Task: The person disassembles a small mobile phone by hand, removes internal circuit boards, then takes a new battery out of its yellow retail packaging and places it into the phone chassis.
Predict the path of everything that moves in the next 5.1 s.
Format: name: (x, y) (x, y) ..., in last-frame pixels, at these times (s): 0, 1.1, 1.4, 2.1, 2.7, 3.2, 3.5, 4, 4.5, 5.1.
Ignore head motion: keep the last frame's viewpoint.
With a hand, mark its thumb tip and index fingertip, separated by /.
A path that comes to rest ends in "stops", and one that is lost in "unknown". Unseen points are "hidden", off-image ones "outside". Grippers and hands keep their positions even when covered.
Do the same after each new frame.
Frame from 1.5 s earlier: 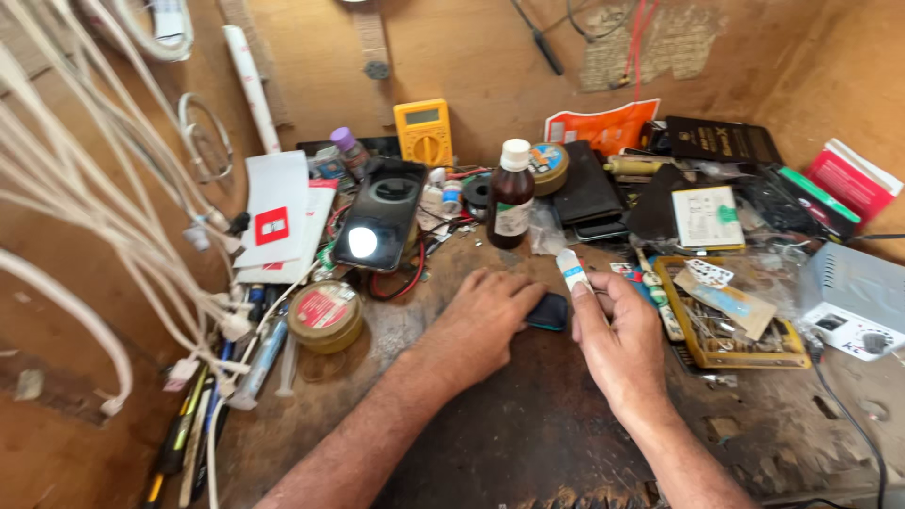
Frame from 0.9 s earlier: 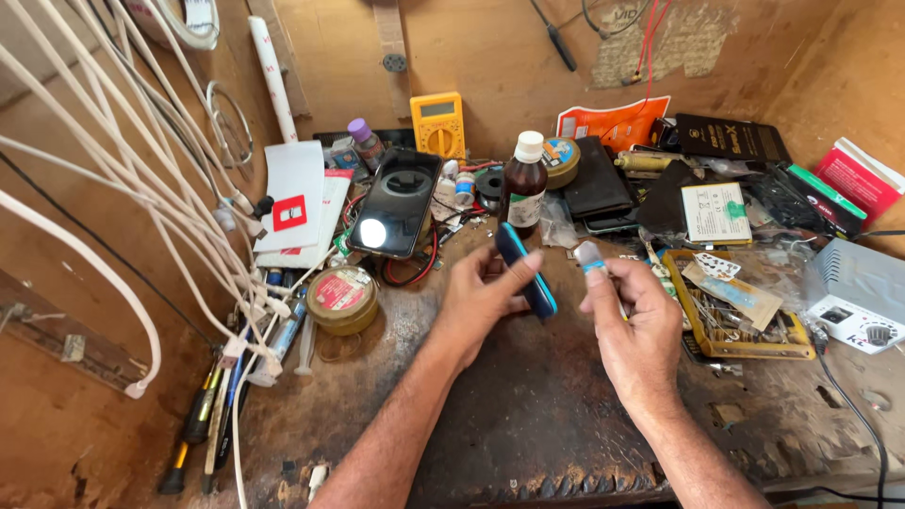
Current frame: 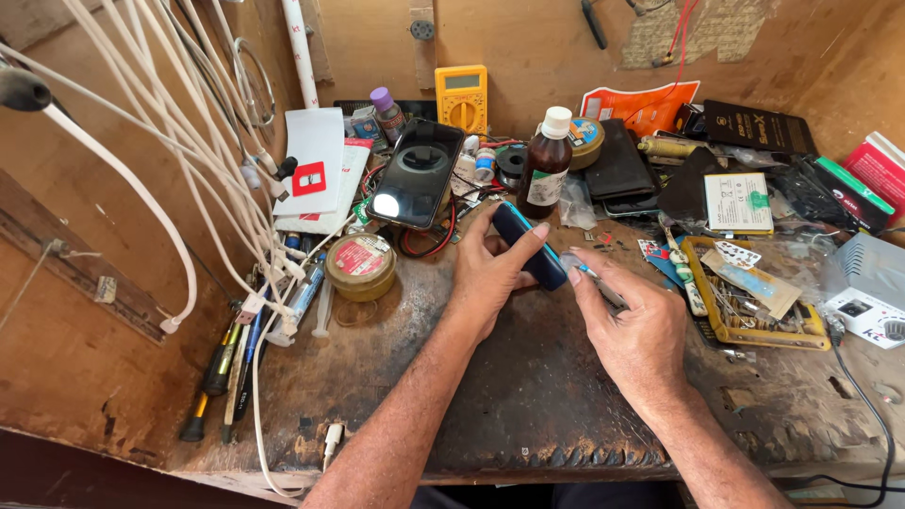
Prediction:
turquoise phone chassis: (534, 238) (521, 256) (512, 292) (519, 248) (521, 252) (522, 252) (517, 251) (519, 251) (530, 253) (544, 255)
dark blue phone back cover: (529, 247) (516, 260) (506, 257) (521, 243) (526, 249) (525, 247) (522, 246) (522, 246) (519, 252) (527, 255)
metal pry tool with blue and white label: (587, 276) (594, 263) (599, 266) (585, 287) (577, 279) (581, 280) (583, 281) (576, 292) (583, 268) (573, 237)
left hand: (540, 230)/(514, 206) (540, 227)/(512, 223) (484, 213)/(508, 220) (513, 228)/(511, 213) (525, 242)/(501, 200) (509, 229)/(508, 204) (499, 229)/(508, 220) (505, 226)/(515, 221) (507, 231)/(518, 219) (517, 236)/(526, 222)
right hand: (574, 276)/(580, 248) (585, 271)/(590, 243) (592, 273)/(594, 263) (569, 284)/(570, 265) (569, 282)/(569, 259) (569, 284)/(568, 262) (572, 286)/(573, 266) (556, 291)/(558, 271) (576, 273)/(578, 257) (569, 247)/(569, 220)

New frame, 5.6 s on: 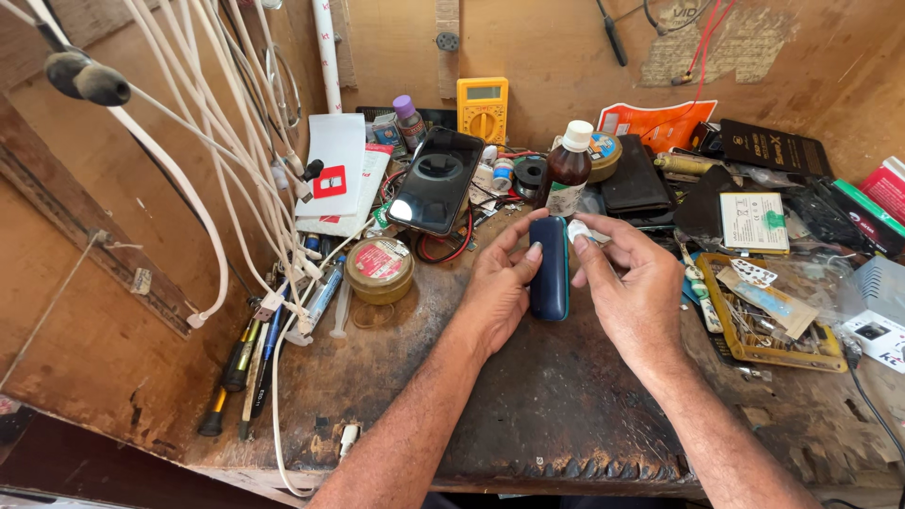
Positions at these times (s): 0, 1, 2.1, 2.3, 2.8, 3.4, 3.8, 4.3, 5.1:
metal pry tool with blue and white label: (584, 236) (588, 244) (594, 245) (593, 244) (594, 248) (587, 258) (588, 270) (590, 259) (603, 275)
left hand: (541, 247)/(547, 211) (551, 253)/(554, 218) (554, 253)/(558, 219) (554, 254)/(558, 218) (553, 257)/(556, 222) (549, 251)/(555, 217) (549, 251)/(554, 217) (551, 249)/(552, 215) (538, 246)/(544, 244)
right hand: (578, 244)/(578, 218) (587, 252)/(581, 233) (590, 253)/(589, 231) (587, 252)/(587, 231) (585, 251)/(585, 231) (580, 261)/(575, 245) (588, 267)/(576, 250) (577, 263)/(577, 238) (573, 281)/(579, 279)

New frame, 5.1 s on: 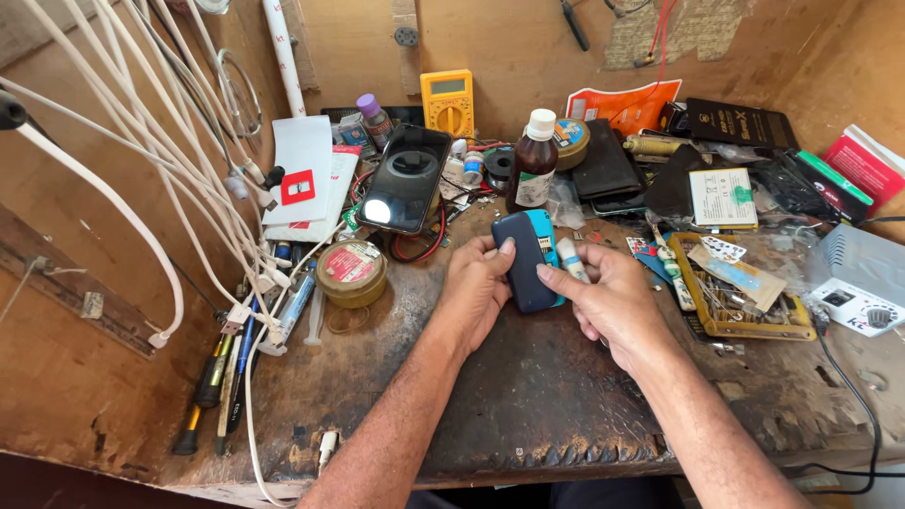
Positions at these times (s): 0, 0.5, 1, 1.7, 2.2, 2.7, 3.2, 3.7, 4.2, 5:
turquoise phone chassis: (544, 243) (560, 251) (554, 257) (508, 246) (505, 238) (502, 245) (509, 240) (518, 242) (520, 241) (525, 247)
dark blue phone back cover: (523, 263) (489, 245) (486, 236) hidden hidden hidden hidden hidden hidden hidden
metal pry tool with blue and white label: (573, 263) (605, 260) (602, 261) (599, 267) (588, 251) (587, 251) (581, 255) (558, 265) (560, 265) (552, 261)
left hand: (508, 239)/(515, 236) (484, 227)/(467, 196) (540, 256)/(529, 228) (488, 232)/(503, 229) (473, 227)/(500, 209) (474, 229)/(497, 210) (500, 228)/(489, 202) (520, 233)/(486, 207) (523, 232)/(501, 214) (507, 223)/(504, 220)
right hand: (543, 272)/(550, 269) (573, 264)/(576, 259) (568, 270)/(571, 261) (591, 255)/(576, 258) (583, 261)/(574, 247) (581, 260)/(570, 254) (581, 254)/(565, 255) (555, 272)/(556, 244) (551, 271)/(551, 246) (550, 276)/(549, 253)

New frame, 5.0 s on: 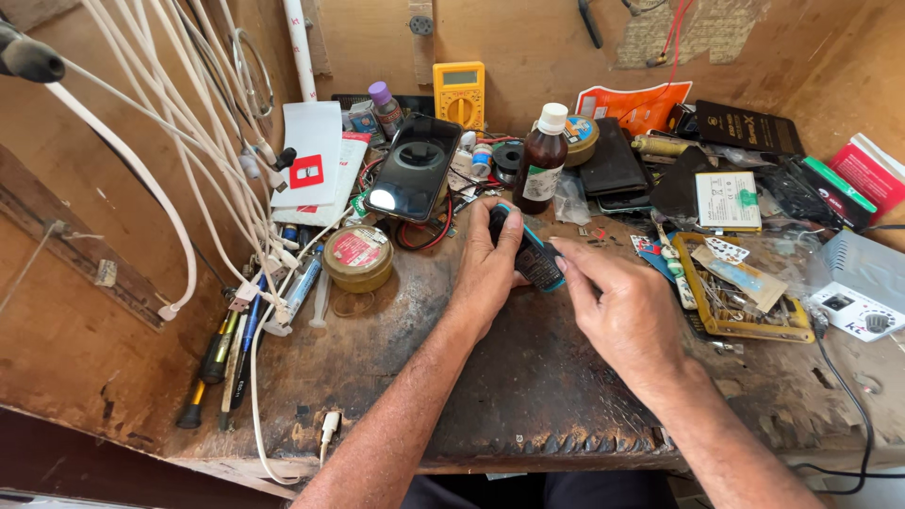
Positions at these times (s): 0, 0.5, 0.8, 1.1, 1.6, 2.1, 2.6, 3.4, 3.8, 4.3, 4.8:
metal pry tool with blue and white label: (563, 253) (565, 257) (585, 248) (573, 253) (586, 262) (569, 268) (554, 264) (560, 267) (595, 269) (607, 269) (613, 265)
left hand: (518, 214)/(514, 212) (518, 215)/(514, 211) (510, 211)/(510, 208) (513, 213)/(512, 212) (518, 214)/(514, 215) (515, 215)/(510, 215) (511, 219)/(508, 216) (544, 240)/(512, 210) (528, 240)/(501, 211) (559, 244)/(506, 187) (553, 252)/(519, 193)
right hand: (560, 268)/(560, 246) (562, 261)/(557, 242) (593, 246)/(579, 223) (575, 262)/(575, 250) (566, 260)/(569, 243) (557, 268)/(562, 249) (549, 268)/(546, 257) (558, 266)/(552, 263) (551, 276)/(547, 274) (562, 273)/(564, 263) (574, 274)/(569, 265)

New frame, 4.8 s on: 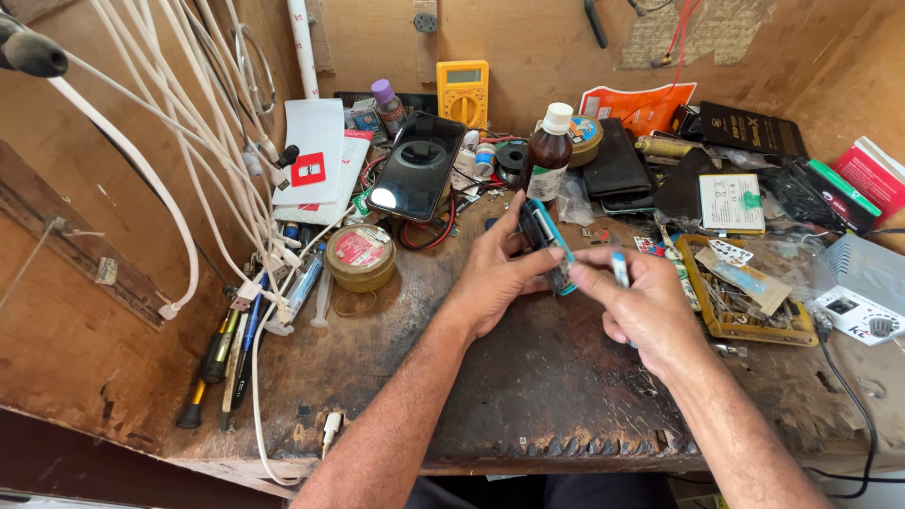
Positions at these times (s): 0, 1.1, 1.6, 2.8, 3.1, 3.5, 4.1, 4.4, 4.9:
black phone front cover with keypad: (539, 243) (541, 243) (568, 238) (556, 238) (557, 239) hidden hidden hidden hidden
metal pry tool with blue and white label: (619, 267) (609, 262) (625, 276) (624, 270) (619, 272) (605, 275) (613, 266) (585, 248) (567, 242)
left hand: (559, 254)/(524, 193) (556, 254)/(525, 196) (538, 229)/(555, 213) (561, 253)/(533, 201) (559, 253)/(534, 194) (568, 265)/(539, 199) (562, 265)/(534, 200) stops
right hand: (580, 276)/(575, 267) (568, 266)/(564, 268) (601, 276)/(583, 269) (572, 270)/(570, 253) (574, 273)/(572, 254) (578, 270)/(573, 254) (587, 264)/(584, 273) (587, 243)/(587, 278) (573, 252)/(570, 223)

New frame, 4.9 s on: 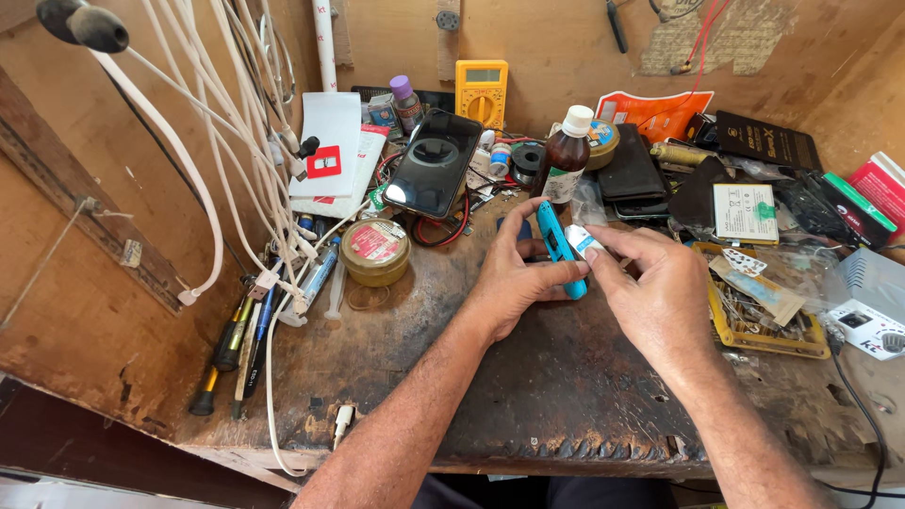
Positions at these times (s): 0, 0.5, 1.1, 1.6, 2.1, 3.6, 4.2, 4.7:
black phone front cover with keypad: hidden hidden hidden hidden hidden (587, 239) (593, 236) (639, 254)
metal pry tool with blue and white label: (585, 245) (585, 243) (586, 245) (591, 244) (597, 244) (605, 223) (615, 241) (669, 260)
right hand: (591, 254)/(590, 226) (585, 260)/(584, 233) (590, 255)/(590, 234) (591, 271)/(583, 240) (595, 248)/(593, 227) (610, 233)/(608, 211) (597, 252)/(597, 261) (636, 260)/(652, 263)

